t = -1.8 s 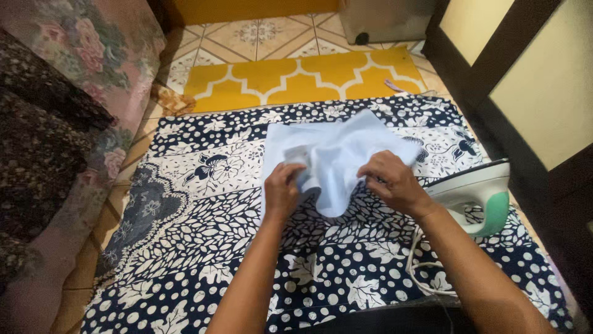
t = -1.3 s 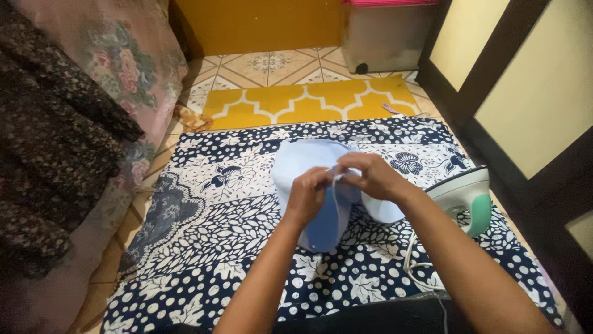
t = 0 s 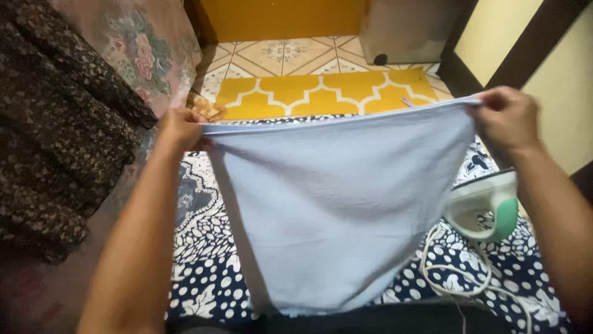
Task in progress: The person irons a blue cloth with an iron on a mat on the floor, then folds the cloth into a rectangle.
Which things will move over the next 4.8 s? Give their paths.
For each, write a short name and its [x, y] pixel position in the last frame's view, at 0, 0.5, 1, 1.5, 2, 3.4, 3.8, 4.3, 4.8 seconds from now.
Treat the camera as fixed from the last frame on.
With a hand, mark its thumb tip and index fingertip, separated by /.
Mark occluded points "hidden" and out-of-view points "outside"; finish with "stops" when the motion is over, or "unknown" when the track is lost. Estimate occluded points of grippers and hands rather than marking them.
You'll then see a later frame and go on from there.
light blue cloth: [338, 199] [342, 102] [317, 212] [323, 225] [319, 223] stops
white and green iron: [484, 204] [484, 204] [484, 204] [484, 204] [489, 207] [222, 290] [259, 289] [386, 261] [262, 229]
left hand: [198, 122]/[203, 122] [174, 109]/[183, 110] [226, 277]/[230, 279] [241, 296]/[236, 294] [239, 294]/[232, 289] [212, 292]/[207, 286] [217, 278]/[214, 275] [265, 271]/[253, 257] [264, 269]/[244, 253]
right hand: [478, 108]/[482, 102] [504, 90]/[496, 96] [420, 267]/[415, 263] [436, 294]/[427, 289] [486, 229]/[515, 222] [232, 290]/[243, 272] [271, 286]/[284, 275] [408, 256]/[413, 243] [277, 234]/[288, 220]

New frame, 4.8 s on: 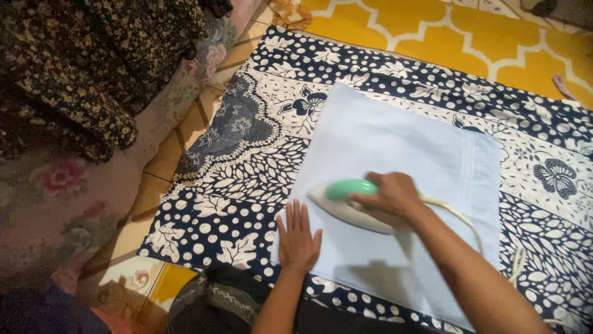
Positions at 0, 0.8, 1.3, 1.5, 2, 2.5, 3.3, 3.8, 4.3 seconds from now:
white and green iron: [359, 206] [500, 231] [426, 181] [371, 153] [363, 100] [402, 163] [427, 132] [468, 233] [482, 153]
left hand: [320, 229]/[301, 203] [326, 230]/[306, 202] [328, 196]/[316, 171] [329, 193]/[314, 167] [329, 194]/[313, 170] [328, 196]/[313, 171] [330, 193]/[315, 168] [330, 214]/[317, 189] [336, 232]/[325, 203]
right hand: [352, 200]/[365, 186] [493, 218]/[505, 212] [420, 182]/[431, 172] [367, 156]/[377, 142] [351, 81]/[370, 76] [396, 139]/[419, 147] [427, 103]/[451, 113] [459, 216]/[486, 225] [480, 127]/[506, 133]

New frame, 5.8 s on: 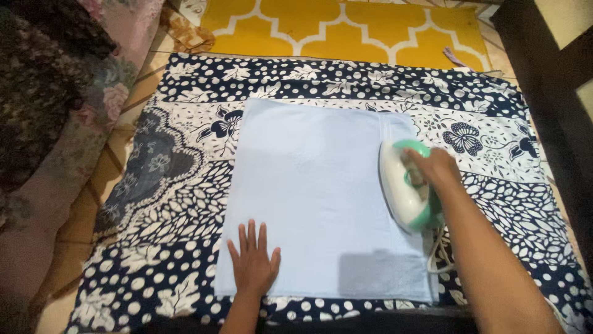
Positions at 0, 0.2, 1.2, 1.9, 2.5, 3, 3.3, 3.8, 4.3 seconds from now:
white and green iron: [409, 184] [411, 229] [231, 321] [416, 263] [257, 177] [371, 175] [388, 166] [269, 104] [323, 111]
left hand: [277, 248]/[260, 224] [269, 258]/[254, 229] [194, 264]/[192, 258] [277, 258]/[262, 231] [278, 256]/[260, 229] stops
right hand: [408, 151]/[425, 167] [407, 193]/[422, 205] [235, 292]/[248, 267] [414, 260]/[421, 240] [244, 188]/[255, 168] [372, 168]/[386, 151] [396, 159]/[408, 151] [260, 123]/[270, 106] [313, 104]/[331, 100]

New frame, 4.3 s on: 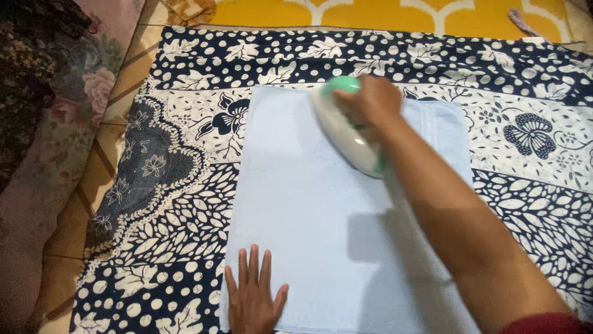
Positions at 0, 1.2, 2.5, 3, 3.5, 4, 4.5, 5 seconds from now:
light blue cloth: [352, 206] [352, 206] [352, 206] [390, 218] [396, 193] [421, 329] outside [359, 198]
white and green iron: [350, 125] outside [546, 251] outside stops
left hand: [285, 284]/[264, 253] [237, 286]/[222, 269] [232, 279]/[218, 275] [331, 288]/[315, 270] [350, 266]/[350, 267] [130, 309]/[135, 272] outside [227, 279]/[238, 271]
right hand: [333, 97]/[356, 90] [301, 288]/[321, 258] [509, 183]/[552, 180] [300, 269]/[296, 266] [589, 226]/outside outside outside [487, 274]/[472, 261]

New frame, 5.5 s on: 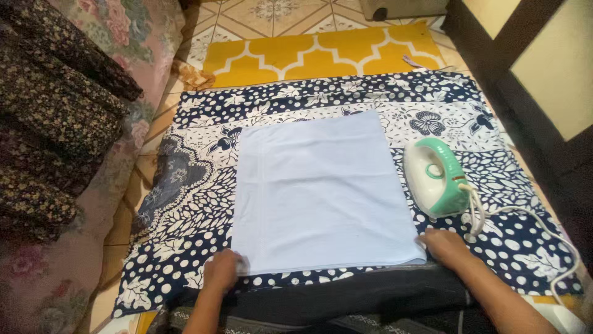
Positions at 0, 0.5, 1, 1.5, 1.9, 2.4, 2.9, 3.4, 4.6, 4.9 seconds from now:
white and green iron: [435, 177] [435, 185] [389, 221] [254, 254] [250, 257] [393, 252] [261, 229] [272, 204] [257, 151] [325, 137]
left hand: [231, 273]/[240, 264] [245, 269]/[234, 263] [243, 268]/[236, 258] [240, 268]/[235, 269] [239, 270]/[229, 269] [236, 267]/[227, 265] [235, 269]/[237, 258] [249, 239]/[247, 233] [270, 226]/[260, 206] [271, 225]/[259, 206]
right hand: [424, 241]/[418, 241] [437, 171]/[465, 179] [415, 212]/[416, 200] [273, 246]/[286, 230] [257, 248]/[271, 234] [416, 234]/[420, 218] [285, 226]/[298, 213] [289, 213]/[303, 201] [255, 173]/[267, 162] [350, 159]/[360, 153]

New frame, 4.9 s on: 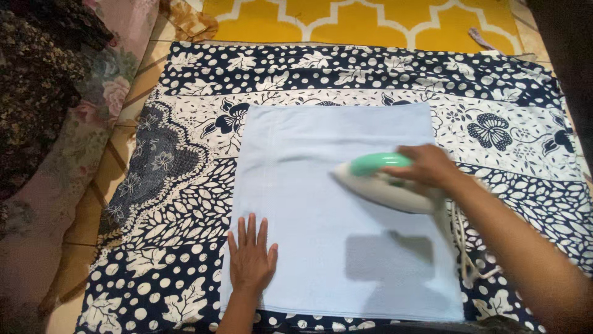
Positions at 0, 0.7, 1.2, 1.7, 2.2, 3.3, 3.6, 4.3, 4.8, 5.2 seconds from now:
white and green iron: [389, 182] [300, 154] [286, 125] [361, 195] [317, 116] [379, 129] [394, 146] [424, 120] [328, 104] [292, 106]
left hand: [275, 244]/[262, 218] [275, 244]/[263, 218] [274, 245]/[261, 218] [275, 246]/[261, 220] [275, 243]/[263, 216] [275, 243]/[262, 217] [266, 236]/[252, 212] [247, 124]/[245, 120] [248, 127]/[243, 124] [248, 151]/[247, 136]
right hand: [386, 174]/[396, 162] [292, 152]/[301, 134] [268, 105]/[290, 101] [353, 178]/[376, 178] [304, 90]/[326, 90] [376, 100]/[393, 93] [391, 121]/[404, 107] [427, 109]/[435, 92] [322, 97]/[329, 77] [271, 99]/[280, 77]

